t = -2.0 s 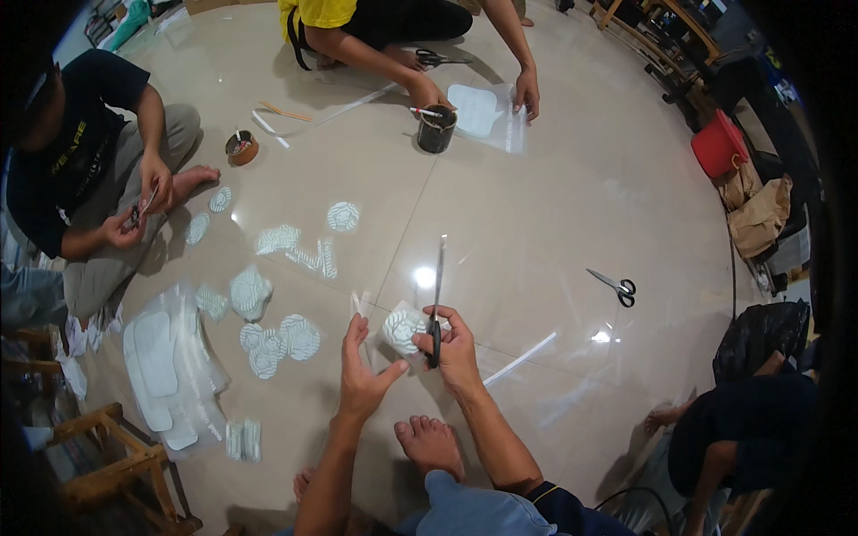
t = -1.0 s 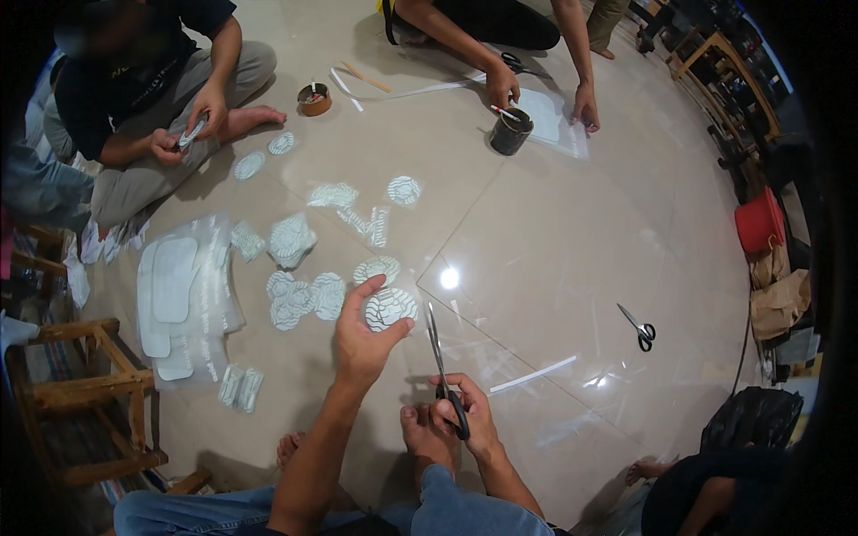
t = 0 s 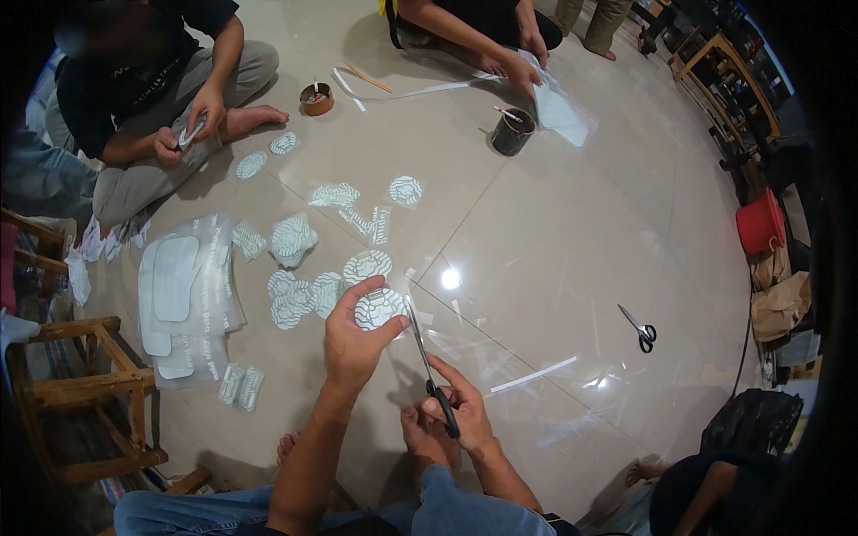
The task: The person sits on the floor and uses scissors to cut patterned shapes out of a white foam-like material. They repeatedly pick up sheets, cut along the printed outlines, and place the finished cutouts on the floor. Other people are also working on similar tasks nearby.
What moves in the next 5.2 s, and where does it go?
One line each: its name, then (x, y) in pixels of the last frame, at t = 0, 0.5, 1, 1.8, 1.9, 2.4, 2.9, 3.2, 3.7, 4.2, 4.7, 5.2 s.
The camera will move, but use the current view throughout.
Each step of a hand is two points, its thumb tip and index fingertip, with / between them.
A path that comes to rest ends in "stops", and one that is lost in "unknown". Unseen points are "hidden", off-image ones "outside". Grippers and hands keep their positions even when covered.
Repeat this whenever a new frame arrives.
large black-handled scissors: (430, 378) (430, 377) (433, 368) (446, 332) (453, 321) (494, 276) (501, 281) (486, 307) (443, 342) (427, 369) (417, 364) (419, 363)
clear sheet with two round patterned prints: (375, 291) (378, 290) (386, 286) (410, 299) (416, 302) (422, 321) (426, 305) (411, 307) (390, 317) (371, 306) (375, 308) (379, 309)
left hand: (403, 318)/(383, 281) (404, 319)/(383, 280) (414, 330)/(390, 281) (435, 346)/(417, 295) (437, 350)/(421, 298) (426, 368)/(430, 320) (386, 321)/(364, 280) (364, 318)/(342, 291) (386, 315)/(372, 291) (388, 313)/(368, 272) (391, 318)/(371, 273) (395, 319)/(375, 275)
right hand: (421, 402)/(428, 356) (420, 404)/(429, 357) (422, 394)/(432, 349) (437, 350)/(446, 315) (447, 335)/(456, 304) (467, 298)/(481, 273) (465, 294)/(490, 273) (452, 313)/(475, 298) (414, 351)/(437, 330) (419, 394)/(415, 364) (412, 390)/(409, 360) (410, 390)/(411, 358)

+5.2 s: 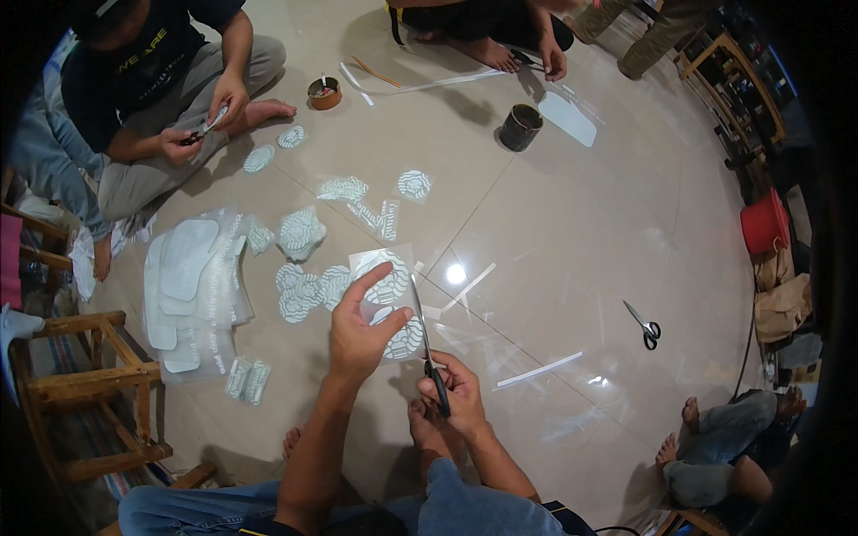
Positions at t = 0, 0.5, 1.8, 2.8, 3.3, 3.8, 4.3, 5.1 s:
large black-handled scissors: (428, 356) (437, 336) (392, 340) (357, 352) (357, 350) (357, 334) (411, 396) (541, 375)
clear sheet with two round patterned prints: (389, 303) (404, 312) (325, 295) (337, 297) (338, 300) (335, 299) (331, 292) hidden
left hand: (405, 313)/(385, 269) (420, 325)/(407, 278) (323, 306)/(310, 294) (337, 310)/(321, 298) (339, 311)/(323, 298) (335, 312)/(319, 298) (345, 313)/(329, 291) (530, 379)/(534, 344)
right hand: (419, 383)/(420, 352) (427, 354)/(427, 327) (385, 347)/(387, 337) (356, 366)/(360, 340) (354, 362)/(359, 336) (353, 348)/(358, 322) (407, 407)/(413, 378) (536, 397)/(547, 364)

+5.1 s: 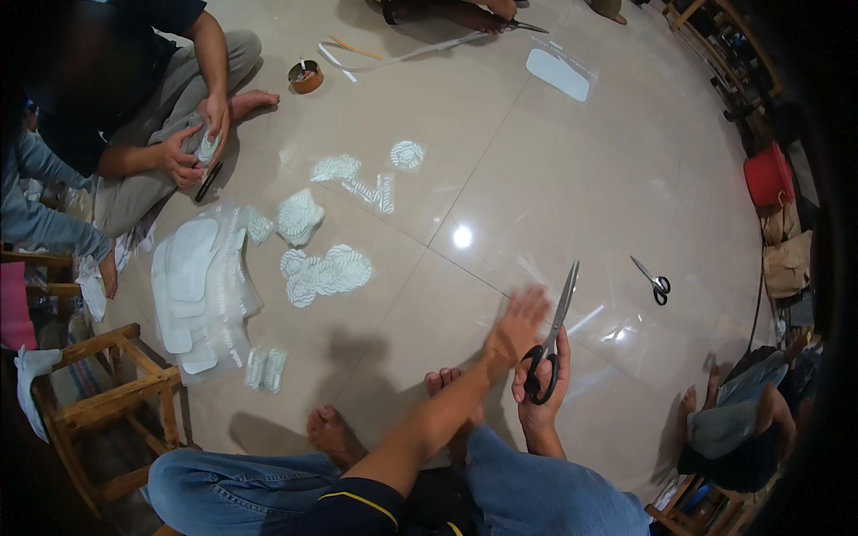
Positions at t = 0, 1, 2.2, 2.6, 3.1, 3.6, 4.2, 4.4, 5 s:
large black-handled scissors: (552, 339) (484, 317) (476, 316) stops
stack of round patterned cutouts: (323, 273) (364, 266) (396, 273) (384, 287) (408, 281) (375, 202) (385, 205) (400, 199) (430, 206)
left hand: (544, 341)/(546, 306) (371, 277)/(325, 254) (376, 295)/(353, 267) (351, 293)/(329, 269) (338, 275)/(335, 260) (285, 211)/(343, 151) (309, 207)/(366, 158) (310, 207)/(373, 163) (339, 217)/(400, 181)
right hand: (549, 361)/(559, 326) (488, 340)/(500, 321) (407, 279)/(405, 248) (398, 301)/(371, 265) (389, 297)/(398, 273) (332, 250)/(352, 148) (379, 218)/(406, 182) (408, 189)/(425, 185) (457, 184)/(465, 174)

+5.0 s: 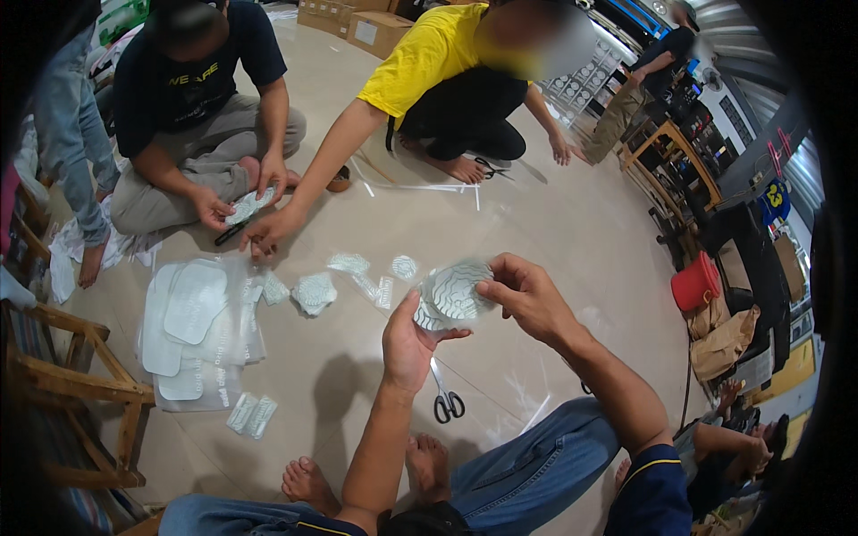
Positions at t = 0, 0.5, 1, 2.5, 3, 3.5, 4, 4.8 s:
stack of round patterned cutouts: (453, 296) (444, 292) (430, 300) (435, 292) (437, 296) (424, 289) (412, 287) (413, 291)
left hand: (408, 290)/(442, 278) (415, 290)/(437, 283) (411, 292)/(423, 283) (417, 289)/(423, 280) (428, 291)/(426, 279) (412, 285)/(420, 277) (398, 282)/(406, 274) (395, 280)/(407, 275)
right hand: (481, 283)/(481, 279) (506, 261)/(501, 262) (490, 299)/(487, 290) (497, 283)/(492, 270) (482, 298)/(478, 285) (491, 277)/(489, 268) (501, 268)/(496, 253) (467, 305)/(459, 296)

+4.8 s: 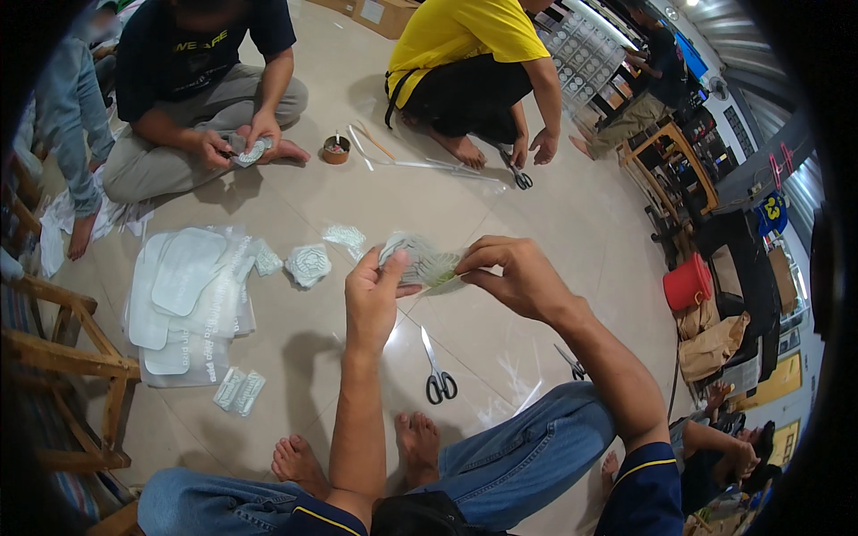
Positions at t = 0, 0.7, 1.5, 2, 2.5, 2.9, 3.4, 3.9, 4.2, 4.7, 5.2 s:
stack of round patterned cutouts: (416, 261) (446, 254) (426, 251) (449, 262) (457, 253) (448, 253) (442, 257) (441, 259) (440, 261) (427, 281) (424, 288)
left hand: (397, 248)/(409, 245) (404, 249)/(434, 240) (401, 249)/(423, 256) (415, 252)/(439, 252) (434, 256)/(453, 244) (439, 259)/(446, 242) (442, 264)/(442, 243) (444, 268)/(444, 249) (444, 266)/(443, 246) (424, 274)/(419, 255) (414, 298)/(414, 285)
right hand: (471, 278)/(462, 269) (473, 249)/(467, 248) (497, 256)/(495, 254) (480, 258)/(478, 249) (478, 249)/(480, 231) (468, 249)/(472, 239) (469, 252)/(459, 212) (459, 269)/(447, 221) (462, 267)/(445, 226) (451, 282)/(426, 237) (436, 282)/(416, 231)

